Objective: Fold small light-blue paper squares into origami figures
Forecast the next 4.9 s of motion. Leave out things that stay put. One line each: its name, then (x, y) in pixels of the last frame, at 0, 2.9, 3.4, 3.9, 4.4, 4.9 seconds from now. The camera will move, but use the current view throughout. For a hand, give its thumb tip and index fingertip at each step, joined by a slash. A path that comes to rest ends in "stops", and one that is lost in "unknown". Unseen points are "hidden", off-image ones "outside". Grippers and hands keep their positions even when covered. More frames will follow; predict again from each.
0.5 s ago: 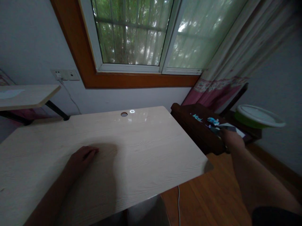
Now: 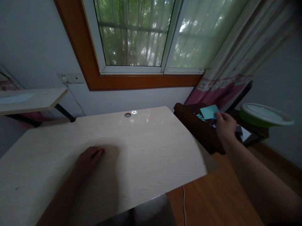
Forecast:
small light-blue paper square: (209, 112) (66, 172) (66, 172) (66, 172) (61, 171) (55, 170)

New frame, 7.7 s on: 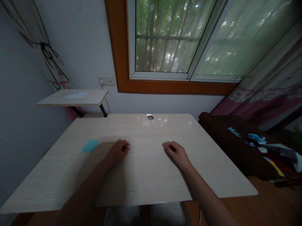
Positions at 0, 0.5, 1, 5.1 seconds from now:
left hand: (129, 148)/(130, 146) (128, 140)/(127, 130) (128, 138)/(126, 127) unknown

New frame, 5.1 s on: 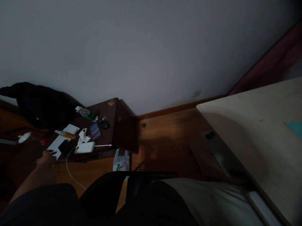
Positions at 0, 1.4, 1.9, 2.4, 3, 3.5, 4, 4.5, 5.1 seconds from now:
small light-blue paper square: (295, 129) (295, 129) (295, 129) (295, 129) (292, 128) (287, 127) (287, 126) (283, 128) (279, 129)

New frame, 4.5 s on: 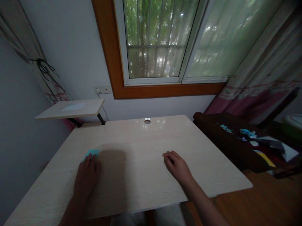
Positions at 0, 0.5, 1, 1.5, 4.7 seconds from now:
left hand: (97, 167)/(98, 160) (93, 163)/(87, 156) (94, 164)/(90, 157) (95, 166)/(94, 160) (108, 166)/(109, 151)
right hand: (167, 158)/(163, 157) (167, 158)/(163, 157) (167, 159)/(163, 157) (167, 159)/(163, 158) (176, 158)/(171, 144)

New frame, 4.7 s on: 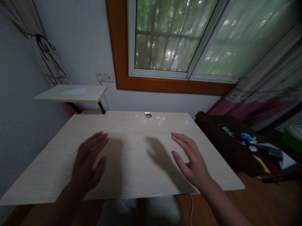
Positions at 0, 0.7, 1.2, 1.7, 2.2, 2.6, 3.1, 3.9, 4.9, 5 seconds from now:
left hand: (107, 154)/(108, 139) (130, 160)/(133, 144) stops
right hand: (176, 154)/(174, 139) (136, 163)/(135, 144) unknown

